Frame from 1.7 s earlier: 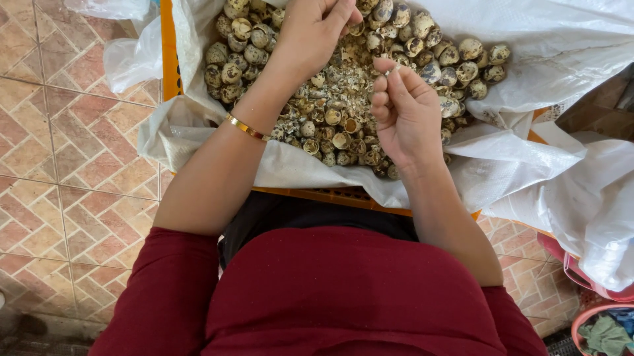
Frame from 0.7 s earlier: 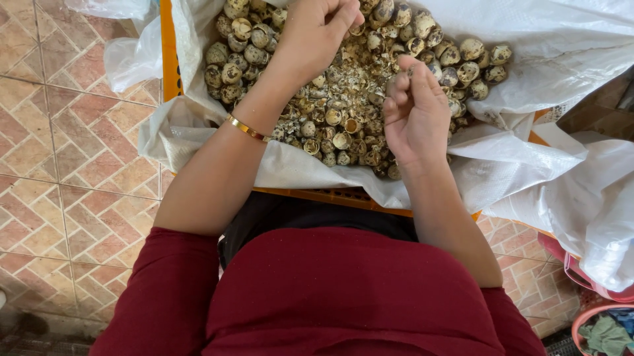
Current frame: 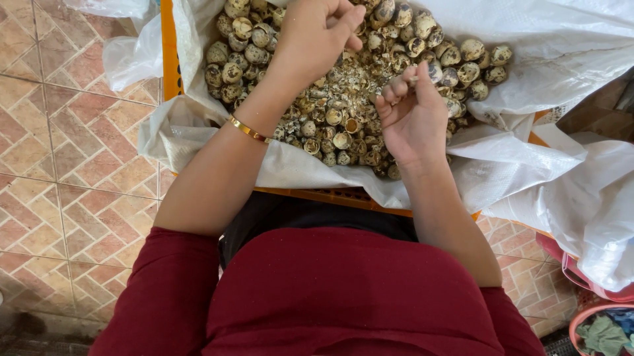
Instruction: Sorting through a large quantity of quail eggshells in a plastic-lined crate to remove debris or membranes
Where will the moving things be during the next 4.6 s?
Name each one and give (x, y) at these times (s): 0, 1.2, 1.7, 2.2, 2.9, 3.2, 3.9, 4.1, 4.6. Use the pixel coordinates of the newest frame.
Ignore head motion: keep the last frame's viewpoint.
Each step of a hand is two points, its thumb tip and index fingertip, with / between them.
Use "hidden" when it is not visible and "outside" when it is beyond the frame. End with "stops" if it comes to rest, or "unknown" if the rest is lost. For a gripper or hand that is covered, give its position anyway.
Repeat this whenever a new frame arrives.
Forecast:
handful of crushed quail eggshells: hidden (364, 91) (371, 87) (382, 94) (390, 105) (399, 113) (410, 84) (415, 84) (398, 104)
left hand: (362, 12)/(362, 30) (345, 106)/(362, 95) (349, 106)/(370, 89) (380, 126)/(388, 98) (366, 16)/(340, 43) (332, 62)/(352, 57) (321, 82)/(341, 70) (330, 81)/(341, 72) (338, 74)/(334, 54)
right hand: (423, 64)/(409, 80) (407, 74)/(410, 60) (417, 72)/(413, 55) (397, 67)/(372, 65) (403, 63)/(383, 80) (430, 66)/(410, 91) (410, 71)/(403, 60) (413, 77)/(406, 72) (418, 67)/(404, 97)

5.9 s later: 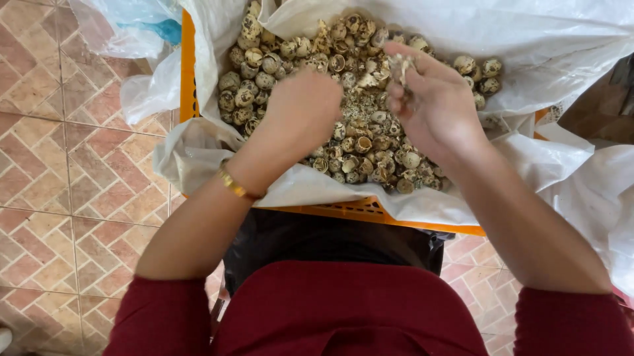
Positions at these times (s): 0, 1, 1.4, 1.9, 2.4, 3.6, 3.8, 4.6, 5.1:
handful of crushed quail eggshells: (400, 69) (397, 43) (390, 65) (379, 64) (391, 62) (377, 73) (356, 72) (365, 69) hidden
left hand: (339, 120)/(321, 114) (340, 74)/(328, 90) (337, 102)/(366, 100) (338, 111)/(369, 98) (338, 112)/(352, 110) (372, 74)/(359, 70) (386, 97)/(366, 78) (339, 60)/(345, 70) (317, 79)/(324, 82)
right hand: (409, 70)/(388, 49) (396, 40)/(379, 43) (383, 52)/(394, 74) (381, 67)/(363, 60) (371, 58)/(380, 72) (375, 33)/(349, 47) (360, 74)/(351, 78) (359, 77)/(345, 84) (359, 77)/(346, 93)

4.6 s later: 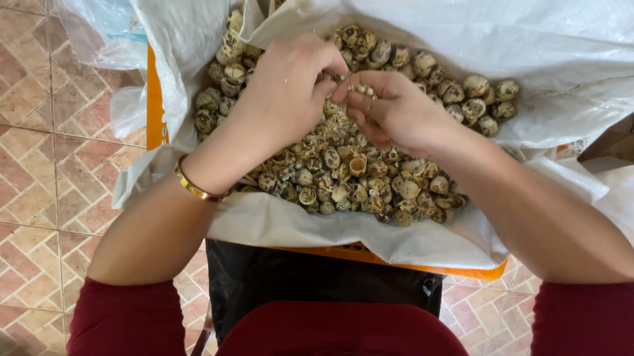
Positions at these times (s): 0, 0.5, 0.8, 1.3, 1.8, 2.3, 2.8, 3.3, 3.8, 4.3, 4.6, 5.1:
left hand: (328, 78)/(335, 90) (304, 99)/(313, 102) (300, 99)/(316, 101) (297, 92)/(307, 97) (288, 94)/(307, 86) (334, 114)/(323, 103) (350, 121)/(368, 104) (334, 141)/(343, 140) (310, 100)/(335, 98) (349, 82)/(318, 72) (349, 99)/(321, 102) (333, 136)/(341, 130)
right hand: (352, 97)/(335, 105) (352, 98)/(337, 115) (353, 91)/(329, 96) (367, 69)/(364, 87) (352, 90)/(335, 99) (350, 87)/(342, 110) (374, 106)/(352, 102) (351, 103)/(373, 116) (352, 103)/(361, 106) (342, 110)/(383, 110) (342, 101)/(393, 116) (369, 110)/(358, 105)

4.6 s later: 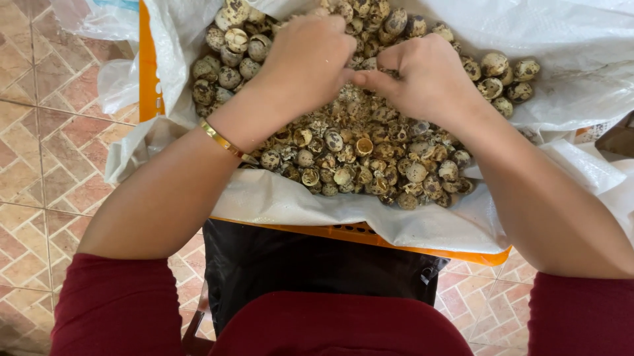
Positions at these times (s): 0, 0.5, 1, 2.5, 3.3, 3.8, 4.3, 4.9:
eggshell piece with membrane: hidden hidden (351, 40) (382, 41) (367, 39) (375, 43) (378, 42) (379, 35)
left hand: (359, 74)/(330, 76) (339, 114)/(347, 108) (365, 60)/(350, 30) (375, 35)/(374, 48) (366, 30)/(358, 49) (377, 52)/(388, 48) (377, 42)/(378, 39) (384, 41)/(379, 39)
right hand: (352, 75)/(408, 92) (380, 86)/(368, 80) (369, 68)/(350, 74) (380, 51)/(359, 41) (364, 61)/(375, 79) (371, 37)/(372, 72) (365, 59)/(365, 74) (368, 45)/(373, 78)

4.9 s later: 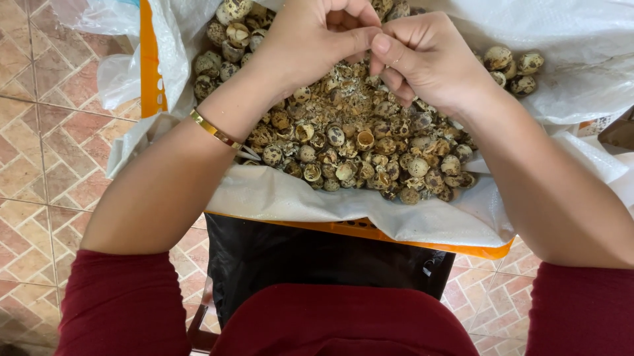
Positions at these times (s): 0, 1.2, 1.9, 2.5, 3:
left hand: (385, 37)/(380, 35) (387, 38)/(403, 24) (391, 27)/(373, 46) (389, 30)/(374, 22) (388, 23)/(387, 18)
right hand: (369, 41)/(374, 75) (382, 24)/(394, 51) (389, 30)/(376, 17) (389, 31)/(382, 14) (374, 40)/(373, 40)

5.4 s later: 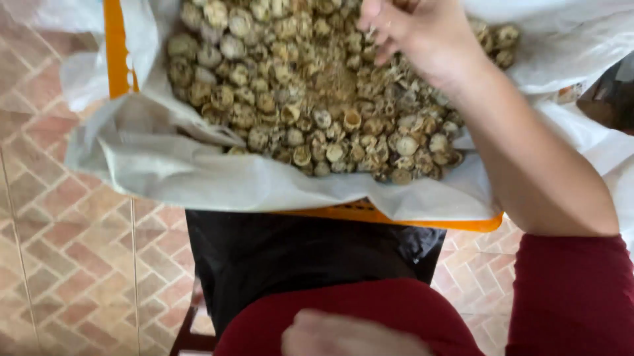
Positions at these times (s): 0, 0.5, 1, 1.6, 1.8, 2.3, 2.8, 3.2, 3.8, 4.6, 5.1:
eggshell piece with membrane: hidden hidden hidden hidden hidden (378, 26) (385, 21) (397, 23) (387, 19) (378, 17) (385, 35)
right hand: (379, 8)/(379, 14) (389, 6)/(384, 16) (352, 53)/(349, 43) (366, 27)/(391, 59) (376, 9)/(395, 56) (369, 37)/(365, 31) (384, 7)/(382, 41) outside/(383, 37) (390, 46)/(368, 7) (370, 24)/(392, 53) (384, 27)/(374, 34)

